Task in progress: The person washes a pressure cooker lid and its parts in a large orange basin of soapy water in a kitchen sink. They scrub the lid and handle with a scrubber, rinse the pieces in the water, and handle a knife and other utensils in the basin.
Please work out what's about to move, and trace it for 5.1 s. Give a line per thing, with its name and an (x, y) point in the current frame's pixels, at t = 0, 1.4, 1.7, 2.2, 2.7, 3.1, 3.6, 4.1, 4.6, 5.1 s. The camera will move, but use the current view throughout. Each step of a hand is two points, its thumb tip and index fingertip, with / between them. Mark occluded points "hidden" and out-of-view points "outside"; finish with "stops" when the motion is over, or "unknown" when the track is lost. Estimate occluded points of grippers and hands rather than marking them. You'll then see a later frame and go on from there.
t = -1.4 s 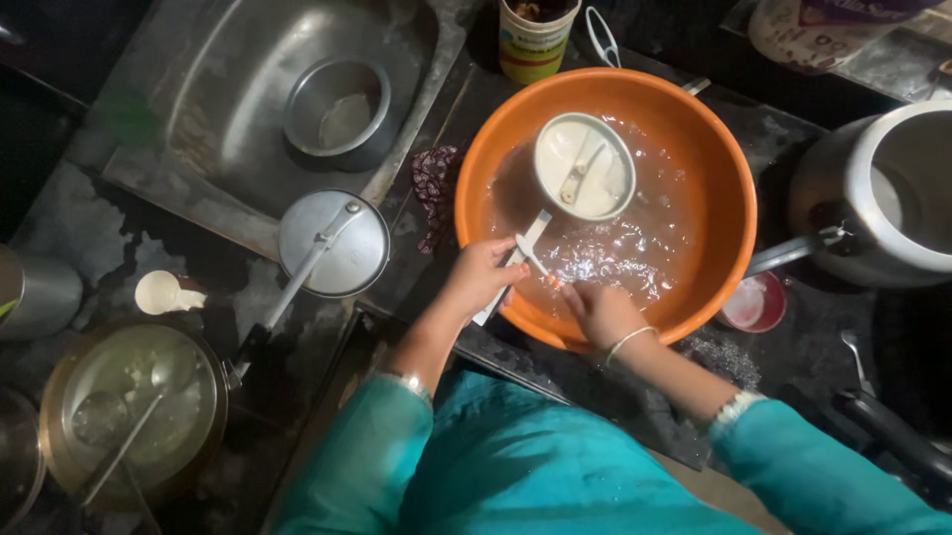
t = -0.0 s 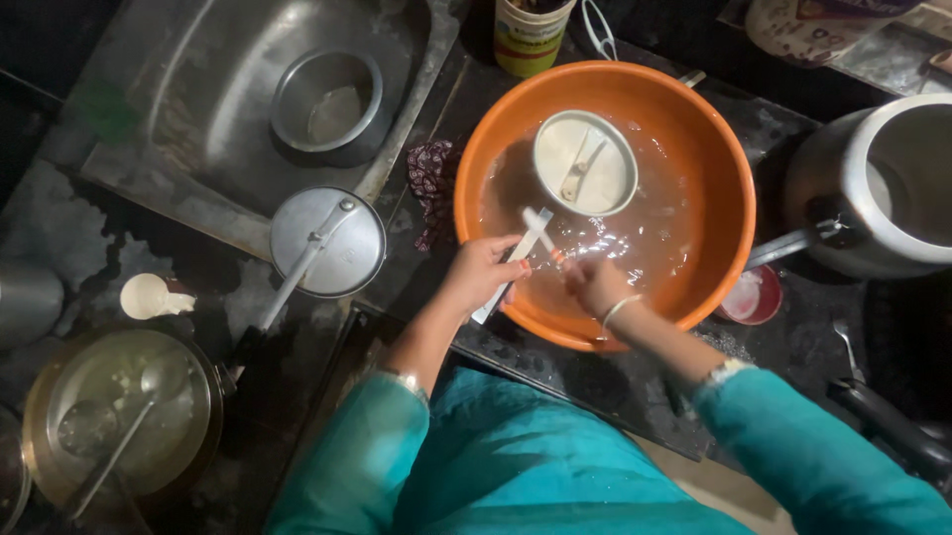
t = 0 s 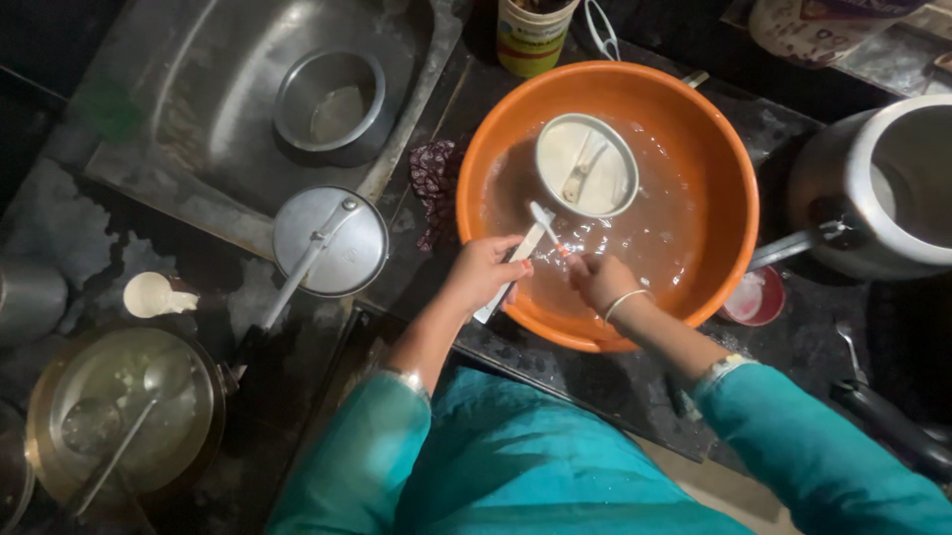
pressure cooker lid with black handle: (586, 166) (595, 117) (588, 125) (597, 140) (615, 141) (628, 141) (616, 170) (595, 187) (587, 196) (585, 193)
orange and white toothbrush: (556, 242) hidden (553, 164) stops
steel wool scrubber: (729, 346) (729, 346) (729, 346) (729, 346) (729, 346) (729, 346) (715, 369) (697, 279) (543, 229) (539, 223)
left hand: (526, 269)/(536, 247) (526, 239)/(531, 210) (524, 239)/(534, 213) (522, 246)/(530, 219) (520, 259)/(534, 227) (520, 268)/(536, 233) (521, 220)/(540, 236) (524, 227)/(538, 245) (522, 231)/(530, 254) (523, 230)/(529, 253)
right hand: (566, 269)/(566, 290) (648, 222)/(638, 217) (545, 235)/(530, 207) (531, 246)/(529, 196) (537, 255)/(521, 215) (645, 275)/(644, 264) (705, 376)/(726, 359) (715, 289)/(717, 289) (558, 243)/(561, 230) (546, 234)/(553, 218)

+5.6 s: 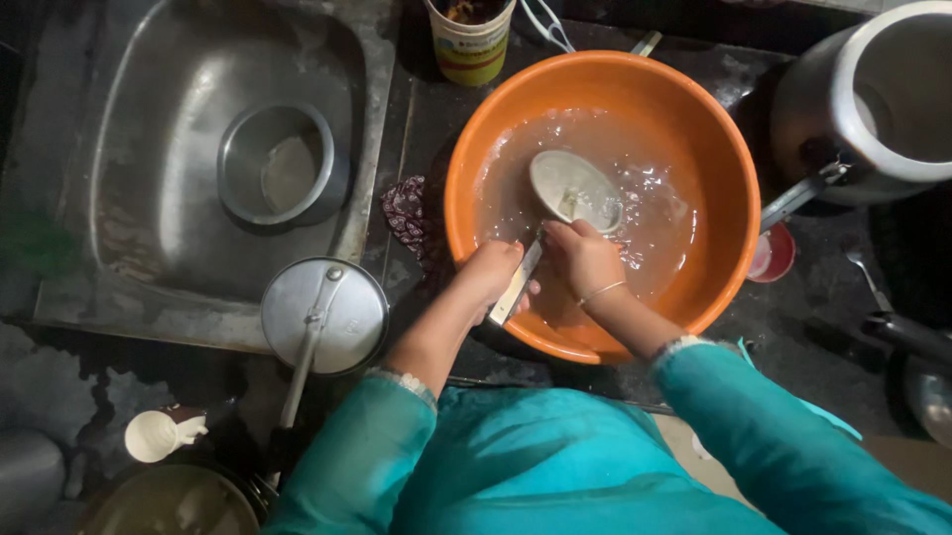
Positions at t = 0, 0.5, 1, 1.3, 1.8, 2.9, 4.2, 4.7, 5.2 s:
pressure cooker lid with black handle: (576, 192) (578, 195) (578, 192) (580, 195) (578, 193) (583, 174) (588, 173) (576, 158) (579, 157)
steel wool scrubber: (546, 238) (532, 264) (541, 243) (540, 246) (508, 304) (506, 295) (543, 293) (661, 326) (661, 326)
left hand: (518, 243)/(533, 269) (521, 242)/(533, 271) (520, 244)/(534, 269) (523, 245)/(534, 267) (525, 236)/(533, 260) (513, 241)/(531, 259) (510, 241)/(526, 263) (505, 236)/(528, 252) (505, 237)/(520, 250)
right hand: (551, 250)/(544, 236) (552, 268)/(538, 247) (555, 260)/(543, 240) (554, 261)/(542, 242) (538, 295)/(530, 278) (552, 263)/(538, 255) (564, 249)/(550, 243) (648, 221)/(639, 223) (518, 300)/(504, 267)

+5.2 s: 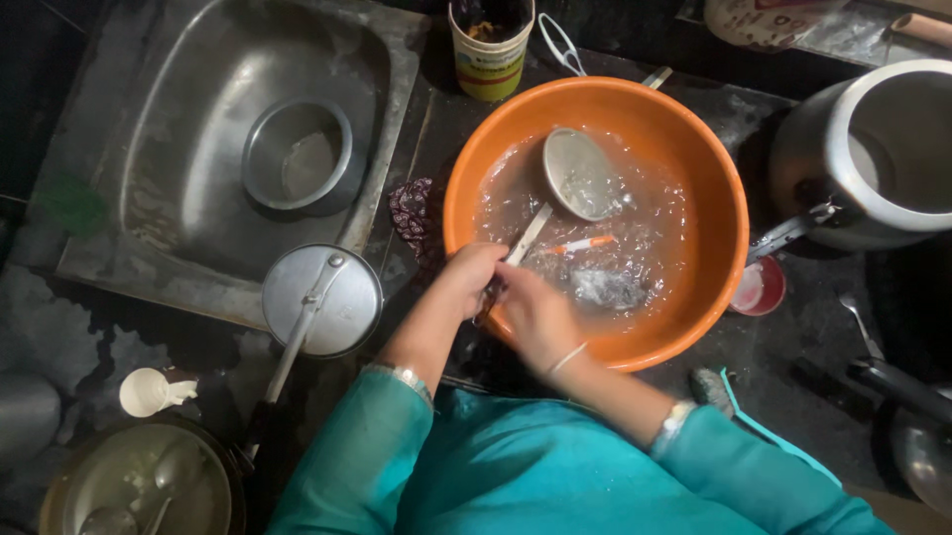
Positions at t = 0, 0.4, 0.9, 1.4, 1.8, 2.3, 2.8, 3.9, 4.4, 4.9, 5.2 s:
pressure cooker lid with black handle: (582, 175) (579, 174) (582, 175) (579, 169) (577, 174) (581, 180) (656, 208) (601, 211) (641, 231) (635, 234) (612, 235)
black rubber gasket ring: hidden hidden hidden hidden hidden hidden (605, 200) (608, 201) (635, 220) (516, 205) (516, 205)
left hand: (505, 244)/(518, 258) (504, 244)/(518, 260) (503, 242)/(519, 260) (506, 241)/(525, 260) (502, 245)/(518, 261) (517, 250)/(518, 271) (526, 274)/(528, 255) (576, 255)/(575, 256) (589, 247)/(578, 248) (559, 232)/(536, 216) (601, 264)/(592, 239)
right hand: (509, 298)/(500, 267) (500, 270)/(526, 224) (529, 231)/(550, 198) (621, 236)/(612, 231) (549, 272)/(541, 223) (573, 265)/(573, 258) (704, 209)/(666, 201) (672, 220)/(645, 215) (699, 234)/(679, 231) (701, 242)/(673, 234) (667, 254)/(641, 245)

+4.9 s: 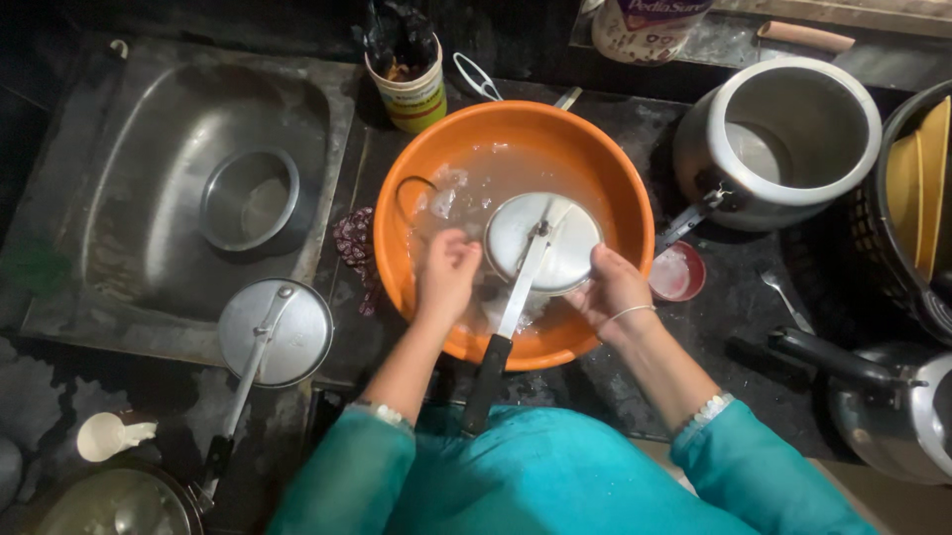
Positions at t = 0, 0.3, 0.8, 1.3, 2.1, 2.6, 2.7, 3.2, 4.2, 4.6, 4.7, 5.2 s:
pressure cooker lid with black handle: (543, 242) (520, 245) (522, 240) (532, 240) (542, 240) (493, 246) (486, 252) (462, 270) (451, 259) stops
left hand: (477, 247)/(459, 235) (507, 270)/(500, 249) (520, 279)/(496, 279) (524, 288)/(501, 290) (521, 295)/(502, 292) (488, 271)/(466, 262) (482, 268)/(461, 262) (465, 273)/(453, 270) (459, 274)/(449, 282) (469, 274)/(454, 281) (471, 273)/(455, 278) (466, 270)/(451, 272)
right hand: (599, 244)/(577, 240) (573, 258)/(552, 253) (567, 272)/(565, 252) (564, 268)/(570, 257) (568, 254)/(575, 269) (593, 257)/(594, 278) (602, 259)/(603, 281) (710, 285)/(714, 294) (505, 301)/(515, 293) (588, 276)/(587, 268) (676, 275)/(677, 272) (676, 266)/(675, 260)

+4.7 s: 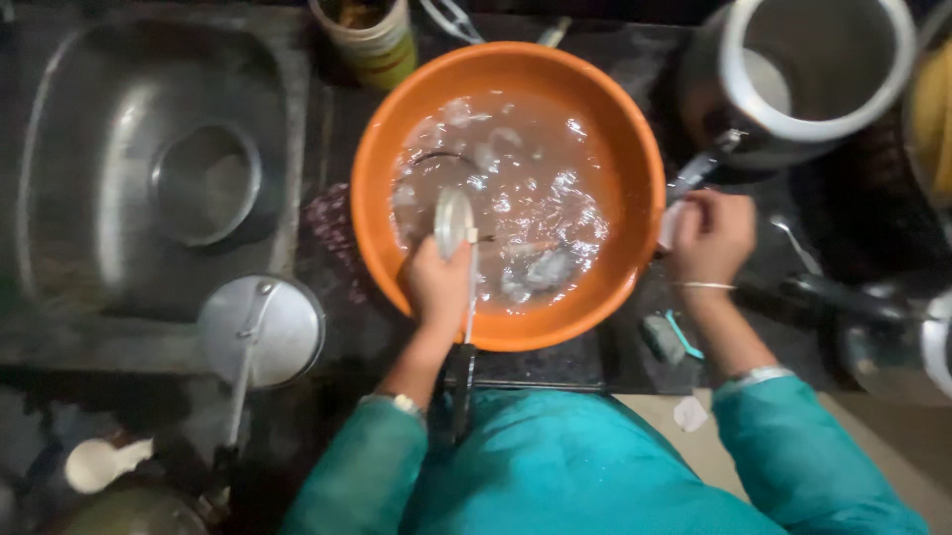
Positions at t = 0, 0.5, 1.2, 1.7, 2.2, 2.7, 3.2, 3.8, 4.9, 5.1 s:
pressure cooker lid with black handle: (454, 224) (446, 225) (376, 238) (378, 229) (390, 229) (408, 231) (415, 230) (407, 228) stops
small steel spoon: hidden hidden hidden hidden hidden (491, 230) (457, 263) (448, 260) (442, 265) (440, 266)
left hand: (466, 243)/(449, 250) (460, 241)/(444, 245) (396, 256)/(385, 257) (393, 253)/(383, 252) (402, 251)/(391, 245) (420, 258)/(404, 266) stops
right hand: (687, 213)/(688, 209) (687, 204)/(686, 197) (486, 240)/(471, 207) (445, 295)/(430, 257) (519, 298)/(517, 279) (494, 251)/(502, 236) (461, 279)/(464, 258) (440, 270)/(452, 262) stops

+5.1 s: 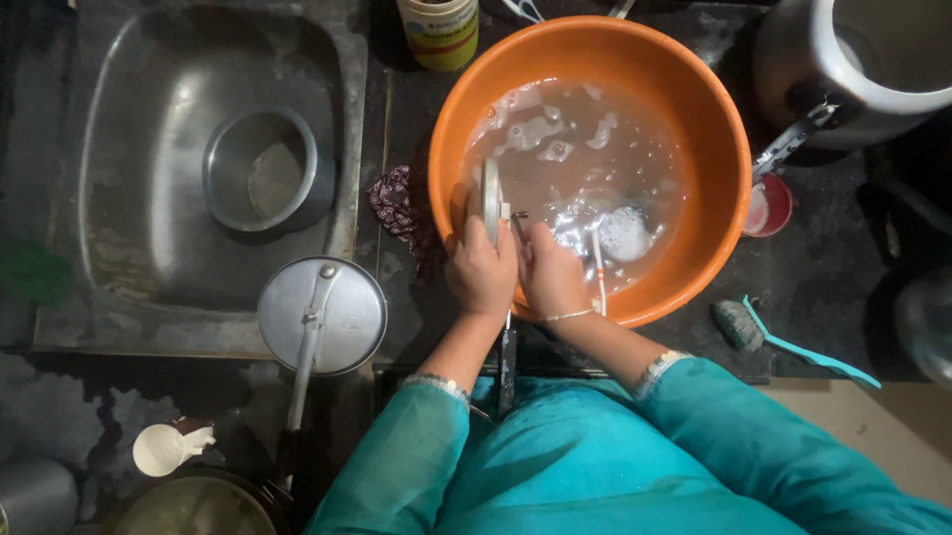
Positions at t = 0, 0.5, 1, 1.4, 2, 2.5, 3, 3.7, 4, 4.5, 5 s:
pressure cooker lid with black handle: (491, 201) (490, 202) (580, 198) (622, 204) (641, 209) (652, 225) (652, 232) (635, 213) (641, 218) (644, 224) (652, 243)
small steel spoon: (522, 238) (524, 233) (677, 226) (671, 246) (694, 264) (730, 269) (737, 269) (668, 274) (673, 280) (668, 288) (732, 291)
left hand: (506, 221)/(492, 233) (506, 221)/(489, 231) (563, 226)/(555, 196) (599, 241)/(566, 221) (615, 254)/(587, 223) (624, 265)/(597, 238) (621, 272)/(585, 250) (605, 259)/(591, 225) (599, 269)/(586, 223) (600, 283)/(590, 221) (601, 291)/(579, 267)
right hand: (522, 248)/(530, 239) (530, 250)/(531, 237) (609, 273)/(625, 250) (612, 282)/(652, 264) (657, 285)/(662, 279) (631, 311)/(670, 271) (630, 318)/(674, 291) (643, 302)/(654, 276) (642, 312)/(667, 297) (633, 328)/(664, 310) (638, 340)/(677, 315)

